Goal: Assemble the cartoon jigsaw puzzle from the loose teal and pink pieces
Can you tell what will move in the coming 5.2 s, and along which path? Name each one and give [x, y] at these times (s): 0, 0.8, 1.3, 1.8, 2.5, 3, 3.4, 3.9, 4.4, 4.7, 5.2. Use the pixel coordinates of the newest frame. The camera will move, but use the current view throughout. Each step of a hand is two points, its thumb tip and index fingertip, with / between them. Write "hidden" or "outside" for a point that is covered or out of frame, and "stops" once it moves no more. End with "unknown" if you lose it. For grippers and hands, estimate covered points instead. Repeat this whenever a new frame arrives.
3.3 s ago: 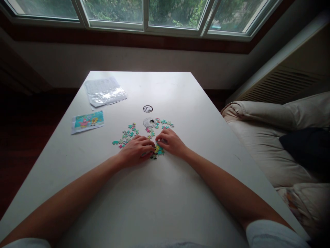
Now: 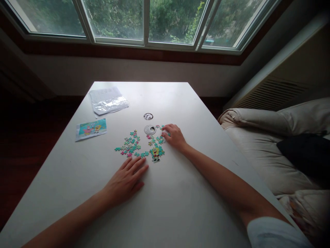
pink and teal jigsaw piece: hidden hidden hidden hidden [166, 137] [166, 137] [166, 137] [166, 137] [163, 136] [163, 137] [153, 143]
left hand: [141, 181]/[149, 168] [140, 175]/[146, 170] [135, 167]/[138, 166] [119, 154]/[122, 152] [127, 149]/[127, 148] [129, 150]/[131, 147] [129, 150]/[130, 148] [129, 152]/[128, 151] [131, 151]/[128, 150] [133, 152]/[134, 149] [144, 169]/[151, 161]
right hand: [163, 133]/[162, 130] [158, 128]/[158, 127] [159, 129]/[159, 128] [163, 125]/[162, 126] [173, 128]/[171, 129] [172, 128]/[170, 129] [176, 125]/[175, 127] [168, 132]/[166, 132] [164, 137]/[162, 136] [164, 138]/[165, 137] [157, 144]/[153, 144]

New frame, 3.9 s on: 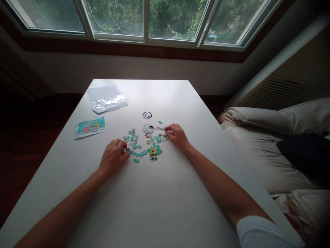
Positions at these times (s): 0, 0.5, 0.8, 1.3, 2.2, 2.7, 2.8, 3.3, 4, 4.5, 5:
pink and teal jigsaw piece: [165, 136] [162, 135] [161, 136] [150, 142] [147, 148] [148, 149] [148, 149] [148, 147] [148, 148] [147, 149] hidden
left hand: [128, 151]/[126, 149] [129, 150]/[126, 149] [131, 150]/[133, 148] [142, 167]/[149, 160] [141, 160]/[146, 154] [142, 162]/[148, 152] [142, 163]/[148, 152] [144, 165]/[148, 152] stops
right hand: [167, 131]/[165, 131] [162, 136]/[161, 135] [163, 137]/[163, 136] [154, 143]/[150, 143] [147, 148]/[148, 148] [150, 144]/[150, 145] [152, 144]/[153, 145] [151, 153]/[151, 147] [151, 153]/[149, 148] [149, 154]/[148, 150] [156, 141]/[156, 142]

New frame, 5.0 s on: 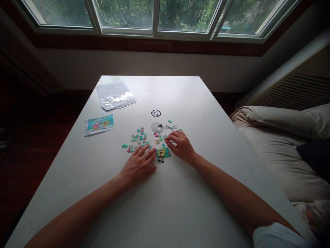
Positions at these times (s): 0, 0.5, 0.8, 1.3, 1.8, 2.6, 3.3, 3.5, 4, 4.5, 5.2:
left hand: [155, 166]/[158, 154] [156, 166]/[159, 154] [155, 167]/[159, 154] [155, 167]/[160, 154] [148, 157]/[151, 153] [143, 151]/[146, 147] [126, 138]/[128, 136] [126, 138]/[128, 136] [127, 139]/[130, 132] [130, 140]/[132, 138] [133, 146]/[136, 143]
right hand: [167, 141]/[166, 143] [168, 139]/[167, 140] [170, 137]/[169, 138] [169, 137]/[168, 139] [174, 133]/[173, 135] [184, 127]/[182, 128] [183, 131]/[181, 130] [182, 131]/[180, 130] [180, 132]/[180, 130] [179, 132]/[179, 130] [180, 131]/[178, 130]

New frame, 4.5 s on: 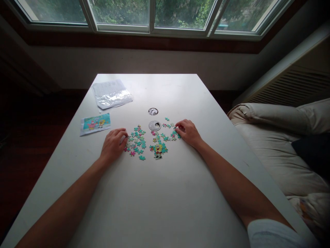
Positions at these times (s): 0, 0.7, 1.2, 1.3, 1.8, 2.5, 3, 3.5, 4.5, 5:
dark pink and teal jigsaw piece: [129, 145] hidden hidden hidden [131, 145] [131, 146] [140, 148] [146, 150] [149, 153] [151, 153]
left hand: [127, 138]/[128, 137] [130, 145]/[133, 141] [133, 146]/[135, 145] [133, 146]/[135, 145] [134, 147]/[135, 144] [133, 147]/[133, 147] [140, 149]/[140, 149] [145, 150]/[143, 148] [150, 154]/[147, 156] [148, 157]/[149, 157]
right hand: [177, 130]/[176, 127] [177, 129]/[175, 128] [177, 129]/[175, 129] [177, 129]/[175, 128] [177, 129]/[175, 128] [177, 129]/[175, 128] [177, 129]/[175, 129] [162, 139]/[162, 141] [152, 157]/[150, 152] [156, 155]/[154, 150]

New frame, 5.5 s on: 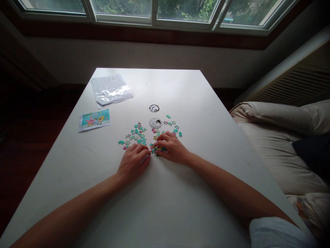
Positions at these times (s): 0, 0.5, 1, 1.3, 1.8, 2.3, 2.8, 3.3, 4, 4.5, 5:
left hand: [149, 157]/[151, 155] [149, 158]/[152, 155] [149, 158]/[153, 154] [150, 160]/[155, 155] [150, 160]/[155, 155] [150, 161]/[155, 154] [150, 162]/[156, 155] [126, 135]/[128, 132] [128, 138]/[133, 136] stops
right hand: [156, 151]/[155, 147] [156, 152]/[155, 151] [156, 150]/[156, 150] [160, 144]/[158, 145] [159, 144]/[158, 145] [160, 143]/[158, 145] [160, 143]/[159, 144] stops

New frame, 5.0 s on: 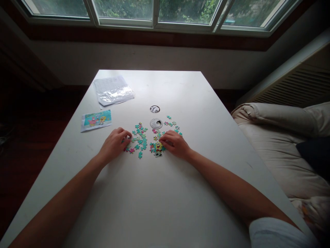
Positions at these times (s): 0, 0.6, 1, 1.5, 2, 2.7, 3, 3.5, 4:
teal jigsaw piece with pink markings: [130, 138] [130, 138] [141, 143] [148, 146] stops
left hand: [130, 139]/[132, 138] [130, 139]/[130, 138] [142, 144]/[142, 145] [146, 151]/[147, 152] [148, 151]/[148, 152] [149, 155]/[151, 155] [149, 159]/[154, 157] [149, 165]/[156, 159] [136, 138]/[140, 134]
right hand: [162, 141]/[160, 143] [161, 141]/[160, 144] [160, 143]/[159, 144] [155, 155]/[153, 147] stops

